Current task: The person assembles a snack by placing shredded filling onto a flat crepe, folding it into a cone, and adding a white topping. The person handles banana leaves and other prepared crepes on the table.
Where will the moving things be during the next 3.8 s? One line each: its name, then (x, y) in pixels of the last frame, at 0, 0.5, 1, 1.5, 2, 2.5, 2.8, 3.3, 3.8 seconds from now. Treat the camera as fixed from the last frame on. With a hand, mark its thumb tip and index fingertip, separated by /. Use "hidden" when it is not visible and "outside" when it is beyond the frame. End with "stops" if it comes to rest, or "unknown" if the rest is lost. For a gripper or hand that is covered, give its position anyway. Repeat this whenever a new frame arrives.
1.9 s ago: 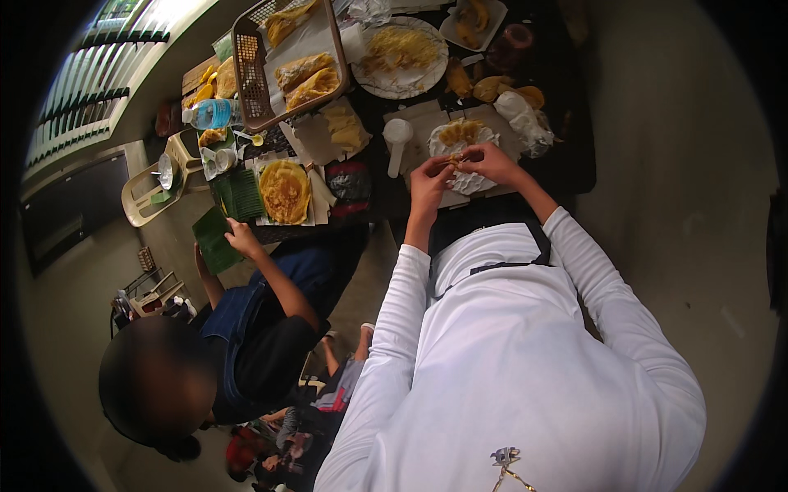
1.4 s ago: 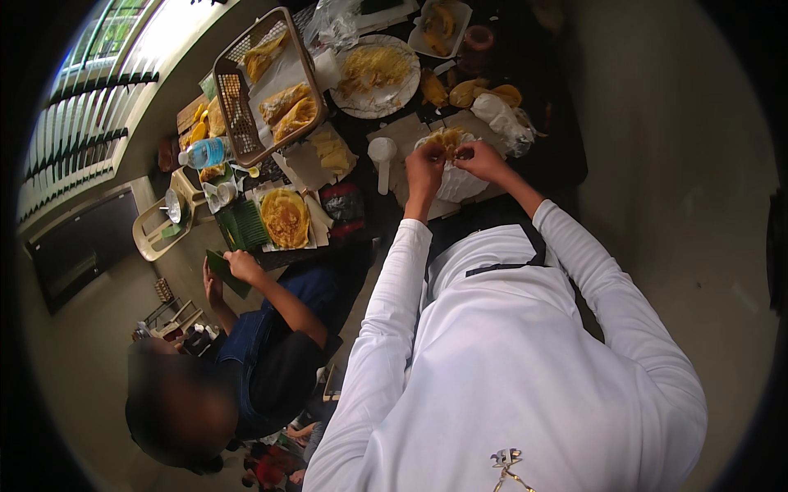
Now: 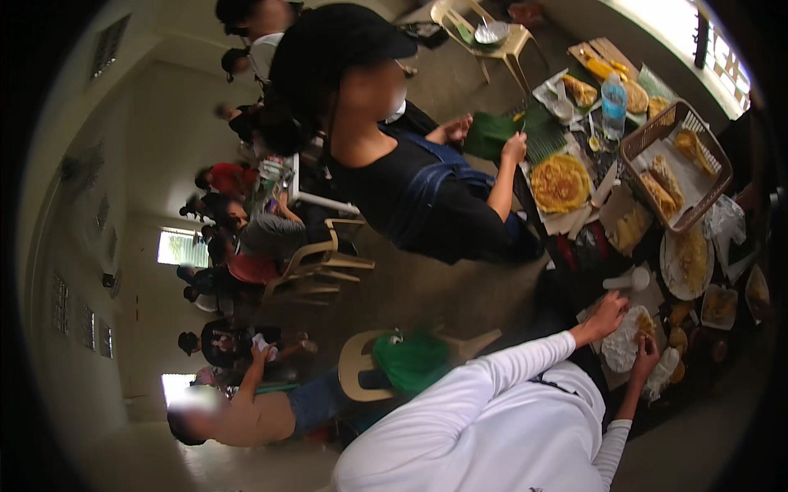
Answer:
yellow fruit piece: (644, 331) (642, 325) (635, 327) (629, 350) (638, 331) stops
left hand: (620, 313)/(623, 307) (609, 316)/(611, 312) (627, 331)/(628, 326) (614, 336)/(618, 330) (631, 330)/(638, 325) (658, 272)/(663, 266) (671, 236)/(671, 235) (674, 233)/(674, 233) (676, 244)/(677, 237)
right hand: (643, 334)/(643, 331) (635, 330)/(639, 326) (626, 334)/(638, 326) (626, 354)/(631, 349) (638, 341)/(639, 338) (639, 349)/(639, 346) (638, 359)/(639, 356) stops

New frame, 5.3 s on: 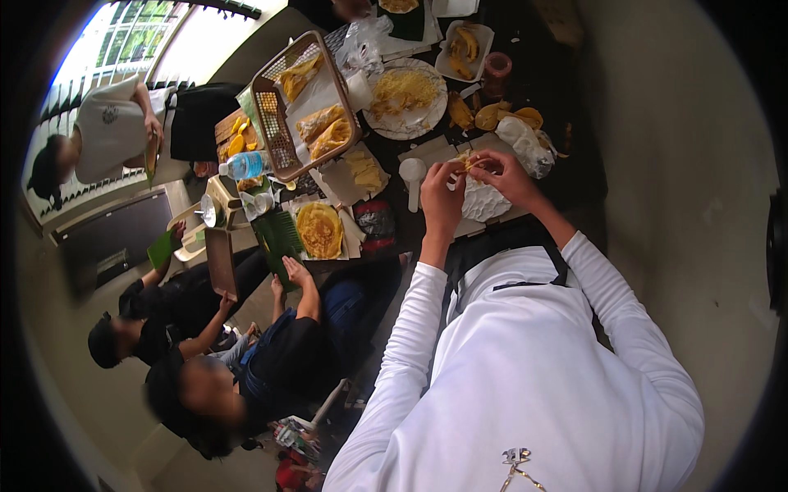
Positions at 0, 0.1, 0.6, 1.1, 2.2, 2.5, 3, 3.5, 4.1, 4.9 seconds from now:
yellow fruit strip: (467, 165) (467, 169) (468, 181) (471, 186) (469, 189) (480, 185) (486, 183) (477, 186) (470, 184) (469, 173)
left hand: (464, 175)/(461, 165) (464, 179)/(461, 168) (473, 190)/(466, 179) (468, 187)/(467, 182) (465, 193)/(464, 188) (447, 199)/(445, 195) (458, 204)/(453, 196) (479, 196)/(477, 193) (468, 192)/(467, 188) (463, 178)/(464, 174)
right hand: (473, 173)/(469, 162) (474, 173)/(470, 164) (478, 183)/(474, 174) (479, 186)/(475, 178) (473, 195)/(468, 185) (481, 192)/(476, 183) (490, 190)/(483, 179) (482, 191)/(475, 179) (480, 200)/(475, 188) (480, 190)/(477, 179)

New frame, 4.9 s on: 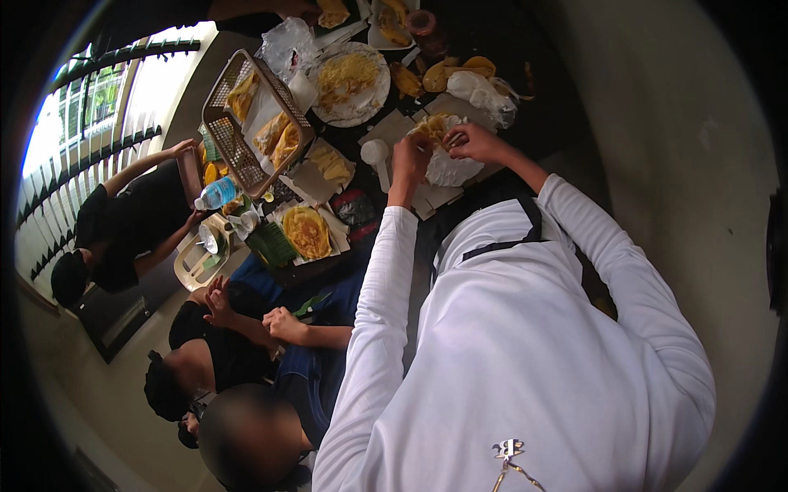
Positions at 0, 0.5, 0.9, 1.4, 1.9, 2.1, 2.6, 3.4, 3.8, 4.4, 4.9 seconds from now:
left hand: (430, 146)/(429, 141) (424, 140)/(421, 136) (423, 141)/(418, 135) (428, 166)/(428, 146) (430, 168)/(430, 145) (432, 167)/(431, 145) (408, 187)/(402, 180) (422, 181)/(417, 178) (425, 178)/(420, 174) (410, 177)/(406, 171) (418, 178)/(410, 176)
right hand: (450, 154)/(445, 143) (457, 146)/(454, 138) (460, 146)/(457, 139) (465, 141)/(462, 136) (468, 140)/(464, 136) (467, 140)/(465, 135) (465, 134)/(462, 131) (465, 134)/(462, 132) stops

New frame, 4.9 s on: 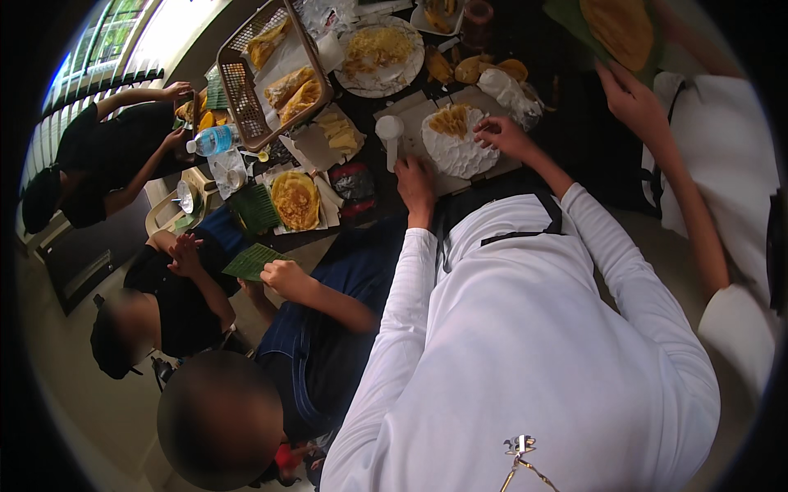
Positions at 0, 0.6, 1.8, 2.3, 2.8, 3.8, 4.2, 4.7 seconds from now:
left hand: (425, 164)/(417, 161) (442, 143)/(442, 139) (437, 131)/(433, 119) (438, 136)/(432, 122) (464, 155)/(462, 139) (438, 182)/(435, 174) (427, 185)/(426, 178) (424, 191)/(424, 184)
right hand: (478, 134)/(475, 132) (479, 133)/(476, 130) (486, 131)/(483, 129) (489, 134)/(485, 132) (465, 133)/(459, 132) (446, 133)/(439, 122) (458, 131)/(453, 116) (464, 131)/(455, 116)

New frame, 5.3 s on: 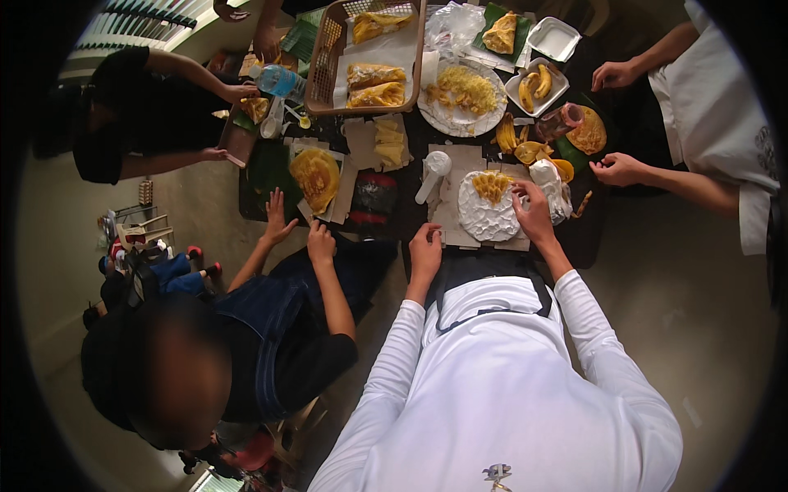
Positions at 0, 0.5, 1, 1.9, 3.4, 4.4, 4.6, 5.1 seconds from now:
pinch of shredded cheese: hidden hidden hidden (464, 85) (472, 189) (471, 204) (471, 207) (469, 214)
left hand: (437, 232)/(438, 226) (463, 134)/(462, 125) (481, 97)/(486, 87) (473, 92)/(472, 87) (481, 200)/(484, 191) (481, 213)/(485, 209) (480, 217)/(484, 211) (481, 224)/(484, 219)
right hand: (514, 197)/(516, 184) (528, 209)/(529, 198) (539, 219)/(537, 213) (532, 209)/(529, 205) (525, 210)/(522, 208) stops

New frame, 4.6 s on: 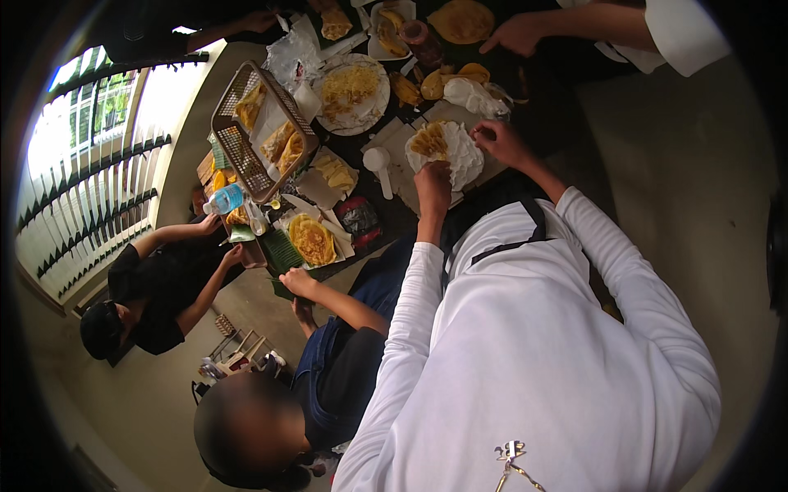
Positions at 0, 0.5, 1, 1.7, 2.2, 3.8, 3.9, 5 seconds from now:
pinch of shredded cheese: hidden hidden hidden hidden hidden (353, 102) (353, 102) (423, 148)
left hand: (446, 172)/(447, 163) (452, 176)/(453, 170) (441, 163)/(441, 158) (449, 168)/(449, 165) (440, 156)/(436, 150) (376, 114)/(370, 106) (371, 107)/(364, 98) (429, 150)/(429, 145)

